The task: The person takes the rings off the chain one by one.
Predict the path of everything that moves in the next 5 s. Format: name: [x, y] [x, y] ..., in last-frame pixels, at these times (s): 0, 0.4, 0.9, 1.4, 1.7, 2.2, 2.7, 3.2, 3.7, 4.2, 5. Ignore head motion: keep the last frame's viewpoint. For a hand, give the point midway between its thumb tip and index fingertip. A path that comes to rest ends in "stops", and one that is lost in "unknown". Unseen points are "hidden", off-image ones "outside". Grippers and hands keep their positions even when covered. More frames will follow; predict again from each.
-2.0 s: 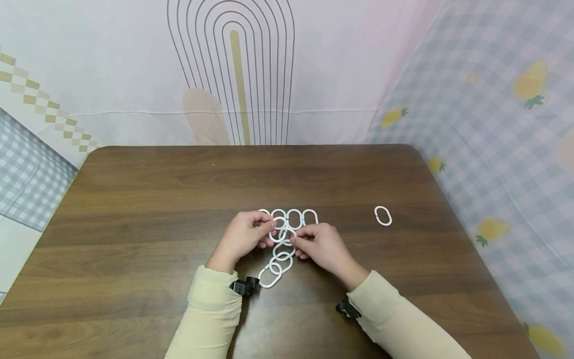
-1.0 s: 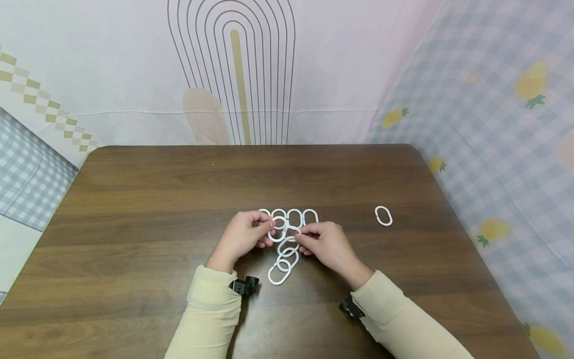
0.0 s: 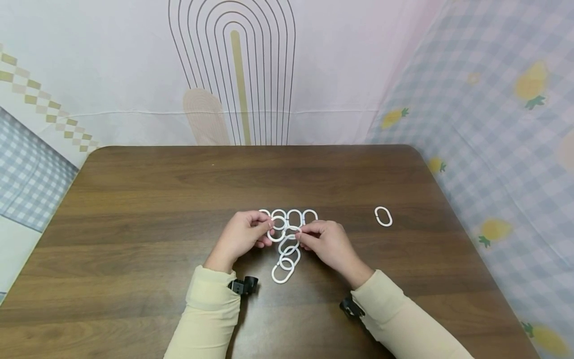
white oval plastic ring: [276, 229] [276, 228] [273, 227] [270, 226] [268, 225] [264, 224] [261, 223] [256, 220] [252, 219] [249, 218] [247, 218]
left hand: [276, 225] [275, 225] [271, 223] [268, 223] [265, 223] [263, 221] [259, 220] [254, 218] [249, 216] [245, 216] [243, 216]

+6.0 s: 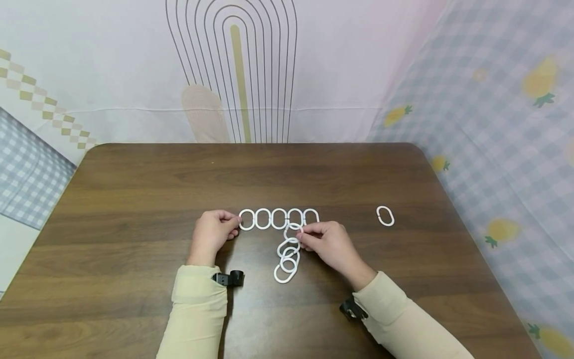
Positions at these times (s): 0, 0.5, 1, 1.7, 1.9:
left hand: [242, 221] [243, 220] [250, 217] [273, 234] [276, 236]

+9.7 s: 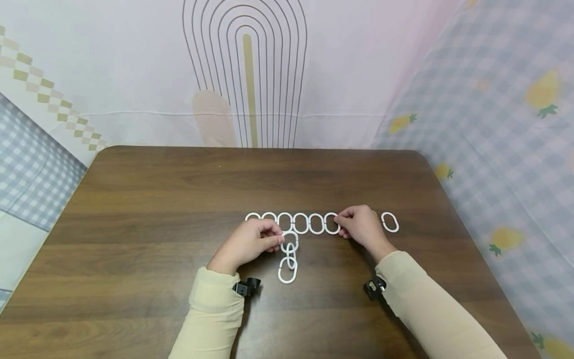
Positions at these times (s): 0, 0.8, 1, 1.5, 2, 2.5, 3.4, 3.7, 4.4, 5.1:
chain of white plastic rings: [289, 257] [289, 257] [289, 257] [289, 256] [289, 256] [292, 254] [296, 256] [296, 254] [300, 252] [302, 253]
right hand: [338, 221] [338, 221] [338, 220] [335, 221] [321, 236] [304, 248] [303, 250] [304, 249] [308, 249] [310, 250]

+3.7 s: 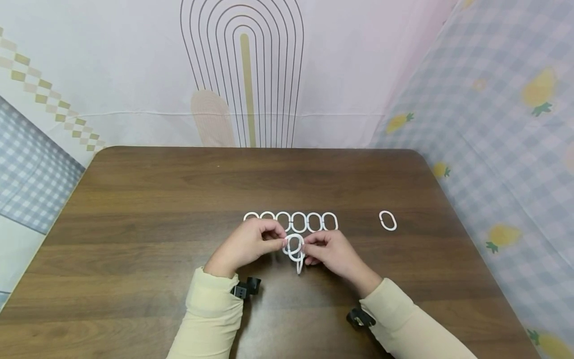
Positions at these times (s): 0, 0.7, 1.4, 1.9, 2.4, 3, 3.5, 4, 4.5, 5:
white oval plastic ring: [251, 219] [251, 219] [251, 219] [251, 219] [251, 219] [251, 219] [251, 219] [247, 221] [243, 222] [239, 223]
white oval plastic ring: [292, 244] [290, 248] [289, 247] [290, 248] [289, 248] [288, 247] [278, 236] [262, 229] [248, 225] [239, 223]
left hand: [289, 243] [287, 243] [288, 244] [287, 246] [288, 247] [288, 247] [278, 236] [261, 222] [246, 218] [237, 216]

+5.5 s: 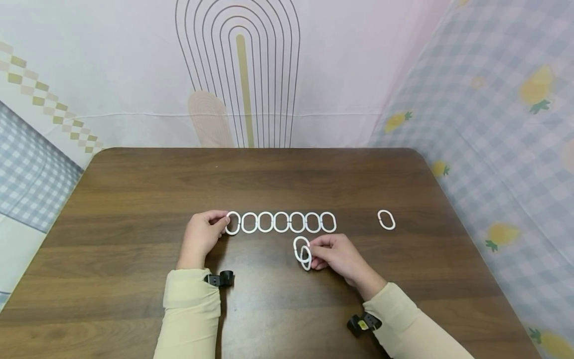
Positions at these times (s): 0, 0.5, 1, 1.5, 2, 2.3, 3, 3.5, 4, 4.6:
chain of white plastic rings: [303, 252] [302, 253] [303, 253] [303, 252] [304, 250] [305, 247] [304, 239] [302, 234] [301, 233] [303, 239]
left hand: [230, 217] [230, 219] [230, 220] [233, 218] [251, 220] [269, 228] [292, 242] stops
right hand: [310, 250] [309, 250] [310, 250] [311, 250] [310, 247] [312, 244] [313, 240] stops

